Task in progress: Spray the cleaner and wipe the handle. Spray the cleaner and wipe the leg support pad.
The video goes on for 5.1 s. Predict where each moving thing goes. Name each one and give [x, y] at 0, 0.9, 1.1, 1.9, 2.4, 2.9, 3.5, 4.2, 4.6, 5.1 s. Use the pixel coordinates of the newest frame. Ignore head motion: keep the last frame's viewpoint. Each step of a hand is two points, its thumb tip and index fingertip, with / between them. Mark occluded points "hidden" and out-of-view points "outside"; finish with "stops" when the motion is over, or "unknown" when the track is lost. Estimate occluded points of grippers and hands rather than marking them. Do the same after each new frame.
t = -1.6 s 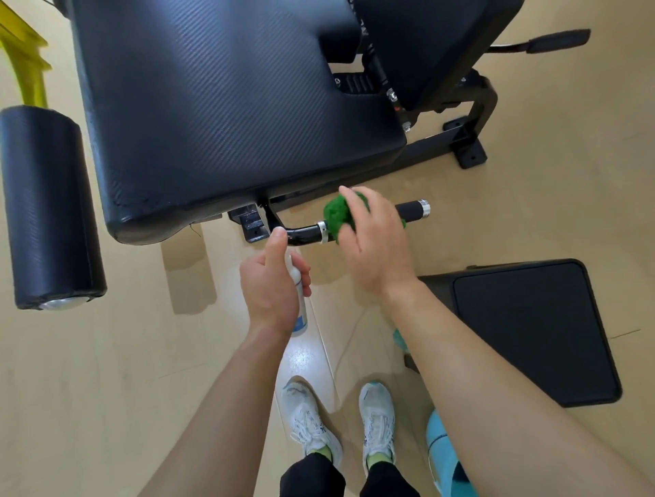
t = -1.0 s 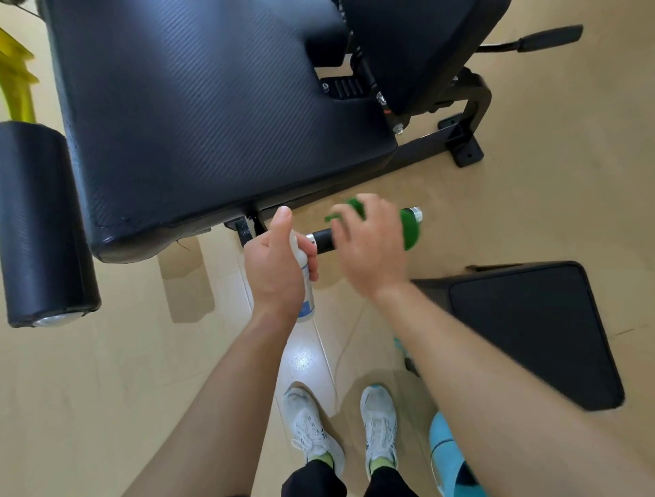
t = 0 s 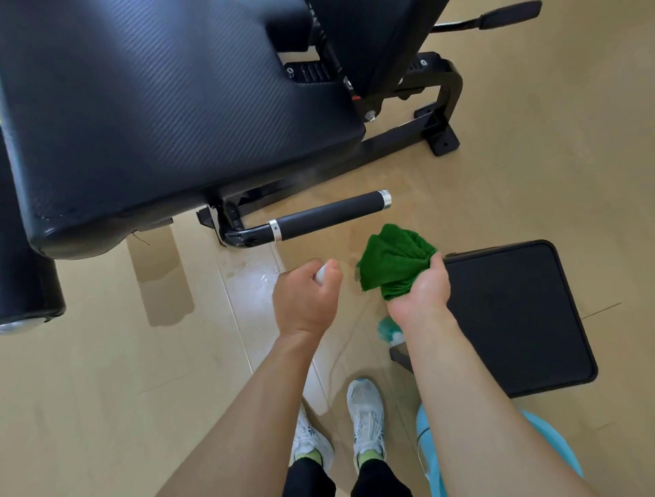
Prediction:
green cleaning cloth: [394, 260] [309, 213] [365, 204] [304, 200] [383, 188] [280, 266] [168, 315] [51, 296] [35, 184] outside
small white spray bottle: [321, 274] [250, 280] [264, 283] [234, 266] [228, 260] [171, 279] [18, 419] outside outside outside
left hand: [331, 261]/[320, 295] [260, 262]/[254, 295] [275, 263]/[266, 298] [246, 245]/[257, 279] [239, 240]/[252, 277] [181, 251]/[210, 290] outside/[34, 376] outside outside outside
right hand: [429, 249]/[406, 246] [340, 211]/[319, 197] [390, 208]/[370, 194] [287, 246]/[277, 227] [390, 180]/[383, 179] [293, 262]/[277, 251] [158, 327]/[178, 287] [27, 296]/[59, 269] [8, 175]/[49, 146] [10, 233]/outside

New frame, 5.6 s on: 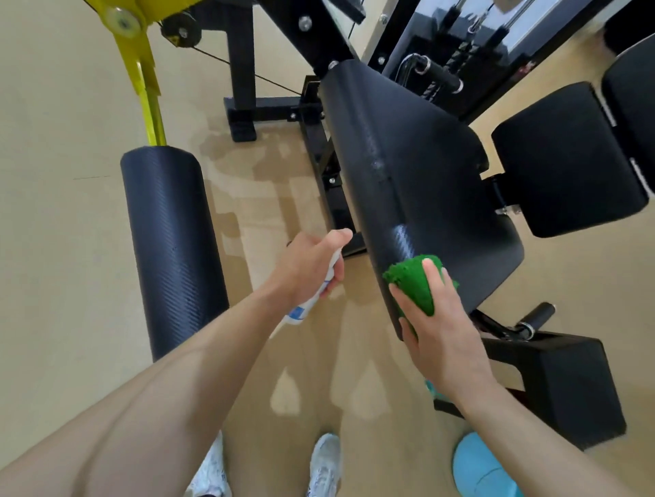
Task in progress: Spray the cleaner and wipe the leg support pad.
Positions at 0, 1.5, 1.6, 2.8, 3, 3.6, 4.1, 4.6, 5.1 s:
green cleaning cloth: [416, 280] [363, 145] [373, 184] [412, 132] [416, 126] [343, 111] [364, 188] [373, 237] [447, 312]
small white spray bottle: [316, 287] [306, 188] [309, 179] [307, 143] [318, 135] [282, 135] [289, 173] [305, 237] [341, 293]
left hand: [346, 232]/[336, 279] [333, 128]/[325, 176] [338, 119]/[328, 171] [337, 95]/[325, 142] [348, 92]/[336, 132] [313, 87]/[303, 129] [320, 130]/[305, 171] [336, 192]/[323, 235] [401, 215]/[374, 285]
right hand: [410, 318]/[400, 284] [356, 184]/[344, 147] [365, 221]/[351, 185] [412, 136]/[424, 107] [417, 125]/[424, 100] [336, 145]/[327, 134] [357, 219]/[350, 206] [361, 264]/[357, 240] [471, 351]/[447, 305]

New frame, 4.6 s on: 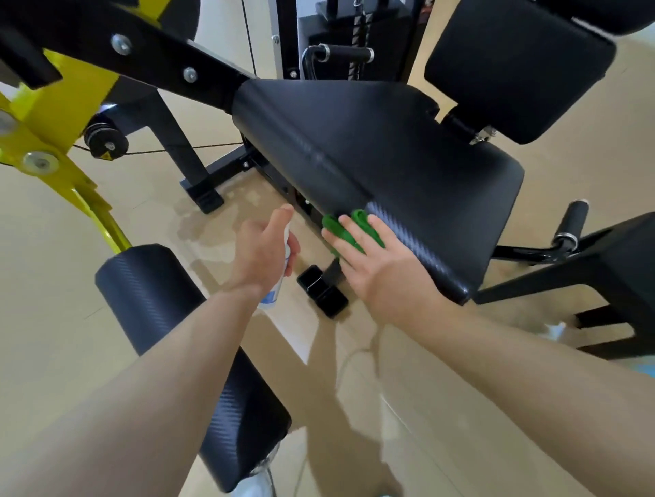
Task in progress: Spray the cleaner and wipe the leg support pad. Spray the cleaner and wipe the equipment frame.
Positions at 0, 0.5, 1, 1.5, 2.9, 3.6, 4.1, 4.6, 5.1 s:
green cleaning cloth: [351, 231] [451, 267] hidden hidden hidden hidden hidden hidden hidden
small white spray bottle: [279, 266] [310, 308] hidden hidden hidden hidden hidden hidden hidden
left hand: [288, 207]/[295, 255] [330, 189]/[346, 280] unknown
right hand: [351, 263]/[338, 242] [503, 296]/[446, 259] unknown

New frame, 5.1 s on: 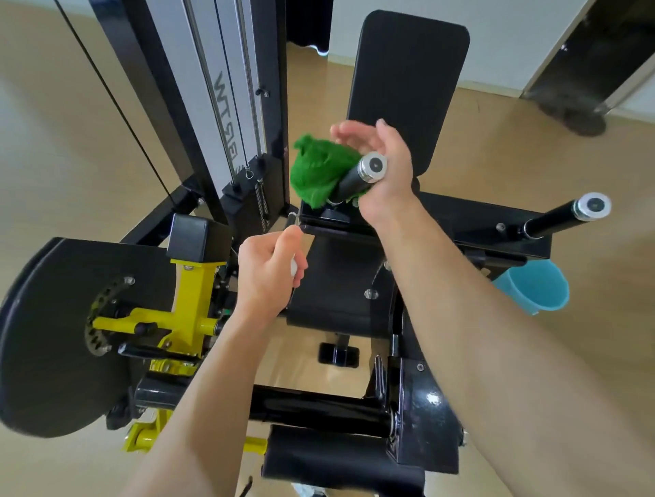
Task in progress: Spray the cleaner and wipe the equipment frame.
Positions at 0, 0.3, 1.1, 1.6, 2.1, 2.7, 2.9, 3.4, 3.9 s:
green cleaning cloth: [321, 170] [365, 198] [349, 168] [370, 188] [346, 194] [353, 276] [320, 277] [294, 281] [307, 311]
small white spray bottle: [294, 268] [293, 258] [291, 243] [292, 237] [297, 264] [259, 264] [251, 245] [247, 235] [273, 250]
left hand: [293, 228]/[303, 273] [288, 215]/[304, 259] [284, 205]/[301, 245] [285, 192]/[302, 235] [288, 217]/[310, 260] [267, 221]/[269, 254] [267, 212]/[260, 239] [270, 206]/[256, 230] [304, 254]/[283, 259]
right hand: [383, 128]/[339, 137] [382, 164]/[363, 159] [345, 131]/[339, 155] [393, 174]/[371, 165] [353, 174]/[327, 171] [364, 264]/[334, 254] [332, 267]/[308, 257] [308, 272]/[288, 267] [320, 303]/[304, 292]

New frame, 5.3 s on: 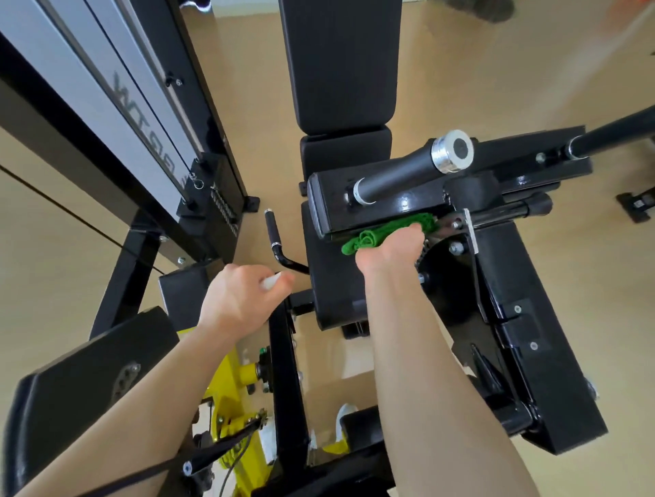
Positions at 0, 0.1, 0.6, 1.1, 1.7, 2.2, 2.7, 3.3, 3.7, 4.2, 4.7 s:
green cleaning cloth: [387, 234] [387, 230] [310, 221] [267, 172] [293, 212] [296, 223] [329, 272] [378, 232] [374, 238] [361, 291] [341, 292]
small white spray bottle: [269, 282] [270, 277] [236, 256] [218, 245] [230, 246] [250, 249] [285, 259] [269, 270] [259, 276] [295, 263] [305, 279]
left hand: [285, 271]/[257, 300] [287, 267]/[258, 294] [253, 246]/[223, 272] [228, 233]/[213, 263] [243, 231]/[229, 262] [265, 237]/[241, 266] [302, 252]/[274, 277] [310, 259]/[301, 295] [266, 242]/[263, 280] [321, 257]/[297, 267] [312, 251]/[324, 268]
right hand: [408, 221]/[396, 215] [408, 222]/[402, 214] [332, 230]/[326, 206] [274, 203]/[264, 179] [329, 254]/[327, 248] [324, 235]/[320, 244] [340, 305]/[333, 280] [397, 211]/[382, 190] [389, 219]/[378, 193] [378, 283]/[355, 276] [357, 275]/[330, 280]

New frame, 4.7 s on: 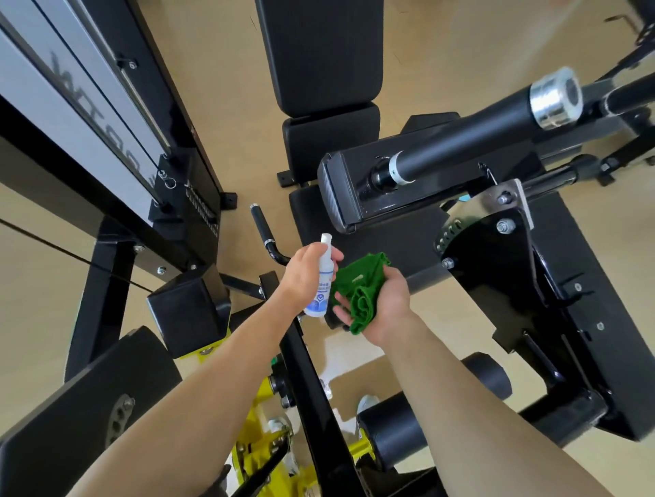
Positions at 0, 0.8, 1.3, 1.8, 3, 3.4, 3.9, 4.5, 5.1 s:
green cleaning cloth: [361, 288] [351, 310] [361, 294] [362, 286] [375, 278] [416, 215] [399, 221] [326, 225] [320, 247]
small white spray bottle: [321, 278] [343, 279] [345, 263] [340, 264] [346, 272] [282, 275] [278, 265] [269, 273] [262, 278]
left hand: [327, 246]/[341, 263] [359, 255]/[362, 238] [364, 241]/[367, 242] [354, 239]/[354, 243] [353, 244]/[351, 237] [291, 243]/[295, 224] [286, 236]/[290, 214] [267, 235]/[286, 249] [258, 239]/[274, 258]
right hand: [378, 267]/[346, 276] [360, 252]/[324, 283] [362, 263]/[346, 275] [366, 263]/[352, 270] [389, 258]/[366, 266] [435, 198]/[417, 174] [411, 199]/[397, 174] [364, 203]/[339, 184] [355, 232]/[323, 215]

